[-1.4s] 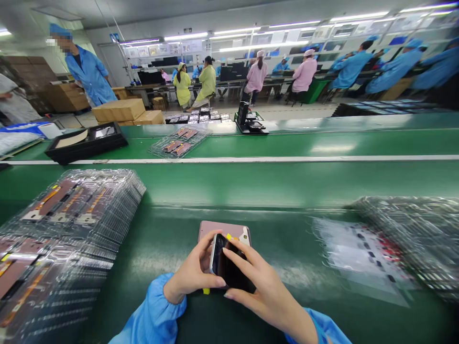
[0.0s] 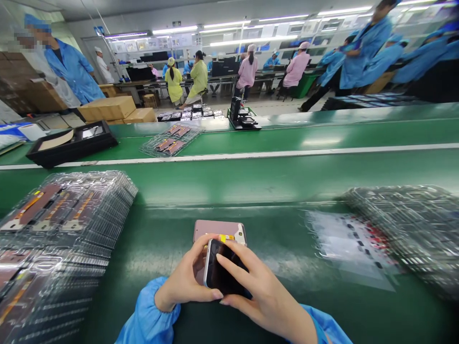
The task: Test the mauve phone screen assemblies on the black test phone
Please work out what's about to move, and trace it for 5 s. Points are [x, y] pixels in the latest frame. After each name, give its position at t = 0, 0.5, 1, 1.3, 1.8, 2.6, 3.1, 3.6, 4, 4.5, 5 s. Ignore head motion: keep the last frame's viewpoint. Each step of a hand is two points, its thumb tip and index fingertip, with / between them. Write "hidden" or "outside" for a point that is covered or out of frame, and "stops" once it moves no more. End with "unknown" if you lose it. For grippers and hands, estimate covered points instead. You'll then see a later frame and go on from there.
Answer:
white and black phone frame: [217, 269] [221, 267] [221, 259] [225, 271] [224, 267] [213, 232] [226, 220] [225, 221] [223, 222] [217, 224] [218, 223]
mauve phone screen assembly: [227, 270] [230, 268] [228, 258] [225, 271] [224, 267] [214, 232] [226, 220] [225, 221] [223, 222] [218, 224] [218, 224]
left hand: [223, 303]/[219, 237] [223, 305]/[219, 238] [215, 265]/[218, 234] [201, 235]/[213, 232] [199, 237]/[211, 238] [201, 236]/[213, 239] [220, 254]/[213, 264] [217, 249]/[214, 262] [213, 245]/[211, 258] [213, 248]/[208, 260] [209, 245]/[212, 244]
right hand: [227, 294]/[219, 259] [224, 294]/[218, 258] [223, 281]/[222, 244] [236, 252]/[234, 273] [234, 253]/[243, 275] [232, 258]/[222, 257] [239, 249]/[231, 250] [241, 246]/[234, 253] [240, 248]/[229, 250] [237, 248]/[225, 245] [236, 247]/[224, 246]

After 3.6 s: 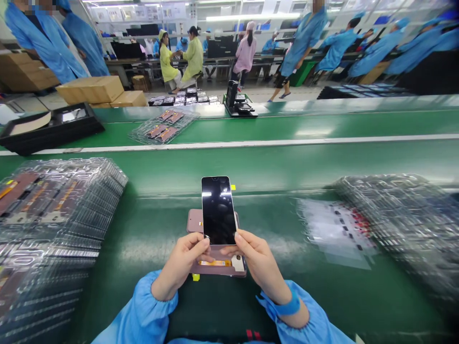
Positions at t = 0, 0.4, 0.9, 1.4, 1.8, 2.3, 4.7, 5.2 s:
white and black phone frame: [219, 211] [218, 211] [205, 214] [205, 214] [190, 243] [181, 253] [93, 189] [93, 189]
mauve phone screen assembly: [219, 211] [218, 211] [205, 214] [205, 214] [190, 243] [181, 253] [92, 187] [92, 187]
mauve phone screen assembly: [11, 190] [11, 190] [11, 190] [11, 190] [11, 190] [11, 190] hidden [55, 131]
left hand: [210, 239]/[207, 251] [206, 235]/[203, 247] [206, 238]/[200, 250] [201, 235]/[205, 234] [165, 214]/[178, 212] [165, 216]/[179, 215] unknown
right hand: [234, 235]/[226, 242] [233, 237]/[222, 239] [229, 237]/[217, 234] [229, 236]/[216, 235] [217, 256]/[212, 268] [214, 266]/[214, 277] unknown

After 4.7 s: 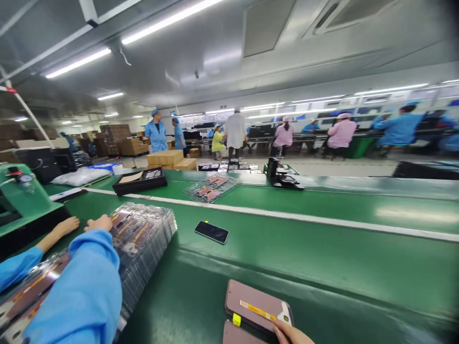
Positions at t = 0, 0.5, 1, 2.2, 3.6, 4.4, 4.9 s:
mauve phone screen assembly: hidden [183, 195] [282, 338] outside [255, 319] [264, 313] outside

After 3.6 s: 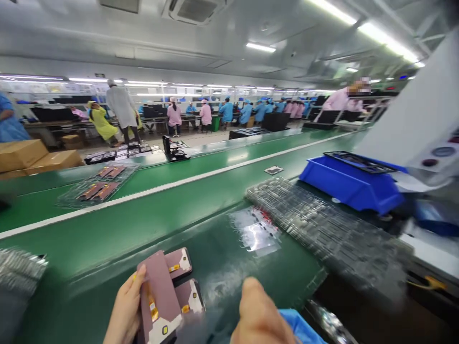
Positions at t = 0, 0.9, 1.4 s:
mauve phone screen assembly: [158, 298] [164, 286] [198, 278]
left hand: [153, 267]/[155, 270] [153, 274]/[150, 265] [154, 270]/[163, 266]

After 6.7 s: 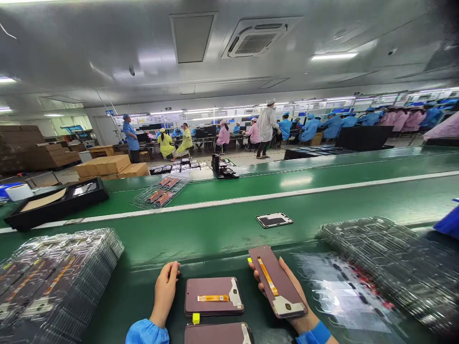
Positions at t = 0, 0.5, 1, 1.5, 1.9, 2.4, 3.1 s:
mauve phone screen assembly: [277, 281] [276, 280] [272, 276] [266, 271] [269, 275] [273, 284] [230, 317]
white and black phone frame: [274, 220] [274, 220] [274, 220] [260, 217] [242, 213] [234, 286] outside
left hand: [178, 263]/[180, 266] [178, 263]/[180, 265] [203, 228]/[202, 233] [246, 227]/[238, 214] [227, 214]/[218, 204] [179, 260]/[177, 244] outside/[200, 287]
right hand: [272, 261]/[258, 259] [272, 259]/[256, 258] [271, 252]/[252, 256] [264, 246]/[246, 254] [267, 250]/[252, 255] [277, 263]/[257, 259] outside/[226, 307]

